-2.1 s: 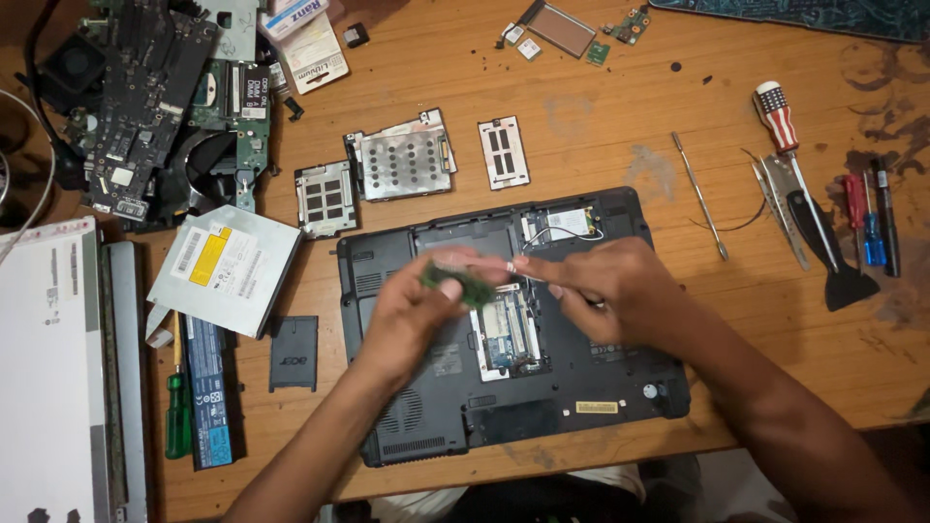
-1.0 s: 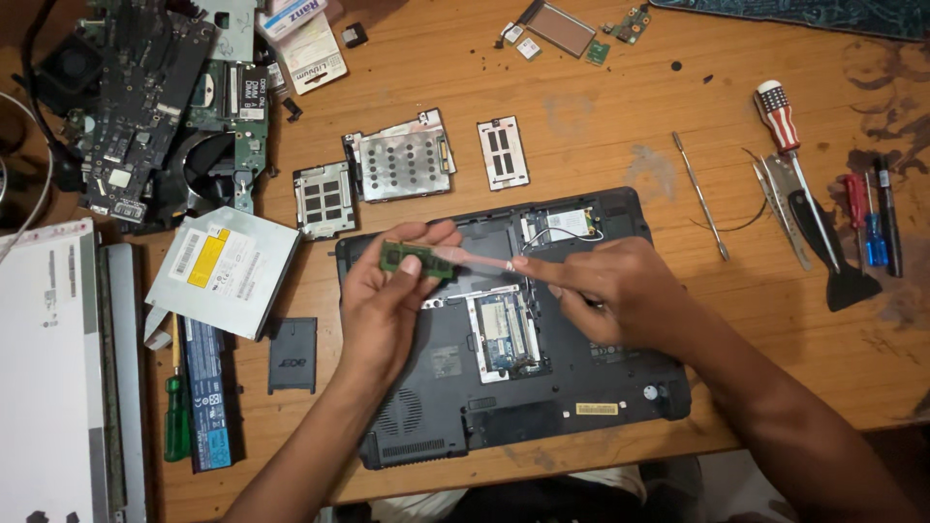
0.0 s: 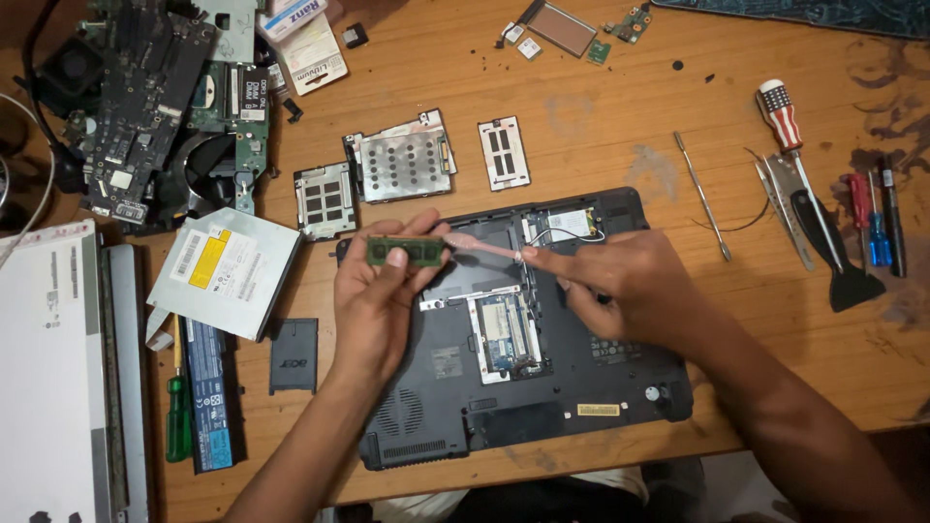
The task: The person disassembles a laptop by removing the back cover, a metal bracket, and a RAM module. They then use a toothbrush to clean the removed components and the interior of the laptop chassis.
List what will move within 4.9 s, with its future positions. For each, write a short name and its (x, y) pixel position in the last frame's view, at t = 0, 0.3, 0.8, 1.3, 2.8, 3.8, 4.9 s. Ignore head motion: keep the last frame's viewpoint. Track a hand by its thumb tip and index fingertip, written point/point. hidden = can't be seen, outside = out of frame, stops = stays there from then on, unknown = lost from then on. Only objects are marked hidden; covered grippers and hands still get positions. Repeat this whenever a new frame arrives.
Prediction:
green RAM module: (404, 251) (417, 247) (433, 242) (414, 252) (427, 268) (429, 269) (410, 259)
pink and white toothbrush: (519, 256) (526, 250) (532, 240) (520, 253) (506, 272) (505, 275) (510, 268)
left hand: (400, 247)/(401, 222) (407, 253)/(423, 233) (410, 254)/(429, 219) (426, 270)/(399, 222) (424, 262)/(431, 235) (435, 264)/(442, 240) (408, 254)/(415, 231)
right hand: (575, 283)/(528, 254) (578, 279)/(531, 247) (574, 266)/(541, 236) (565, 278)/(524, 248) (561, 298)/(510, 268) (561, 298)/(507, 271) (564, 291)/(514, 263)

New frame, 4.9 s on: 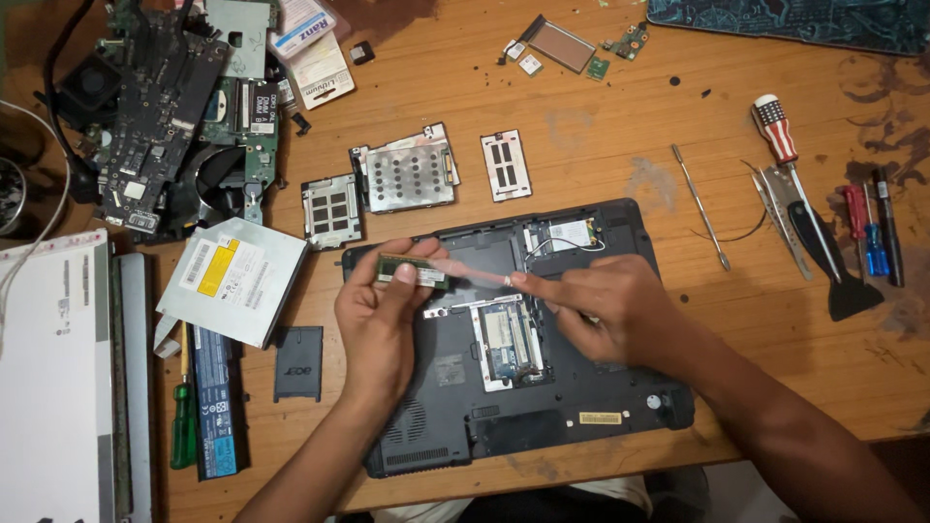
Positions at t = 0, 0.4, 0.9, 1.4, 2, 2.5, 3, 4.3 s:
green RAM module: (413, 272) (405, 269) (455, 291) (454, 294) (344, 245) (407, 199) (504, 149) (511, 165)
pink and white toothbrush: (510, 280) (509, 277) (507, 282) (510, 281) (618, 161) (639, 145) (673, 119) (672, 154)
left hand: (411, 267)/(417, 244) (402, 261)/(405, 239) (450, 286)/(460, 260) (453, 286)/(461, 261) (331, 240)/(311, 226) (403, 192)/(382, 161) (508, 136)/(487, 124) (549, 252)/(547, 238)
right hand: (564, 303)/(513, 275) (565, 304)/(514, 273) (558, 306)/(511, 277) (562, 306)/(515, 277) (644, 196)/(637, 151) (658, 180)/(656, 136) (690, 162)/(691, 117) (694, 178)/(685, 152)

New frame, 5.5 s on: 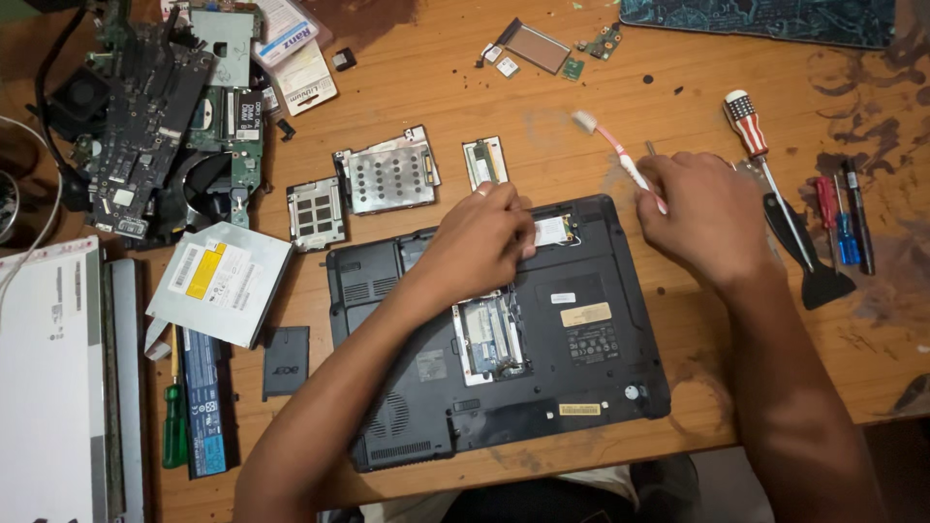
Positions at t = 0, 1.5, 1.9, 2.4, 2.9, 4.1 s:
left hand: (515, 248)/(521, 248) (508, 244)/(507, 220) (510, 253)/(507, 237) (509, 265)/(502, 255) (510, 273)/(514, 259) (498, 305)/(494, 298)
right hand: (645, 192)/(648, 184) (538, 243)/(540, 237) stops

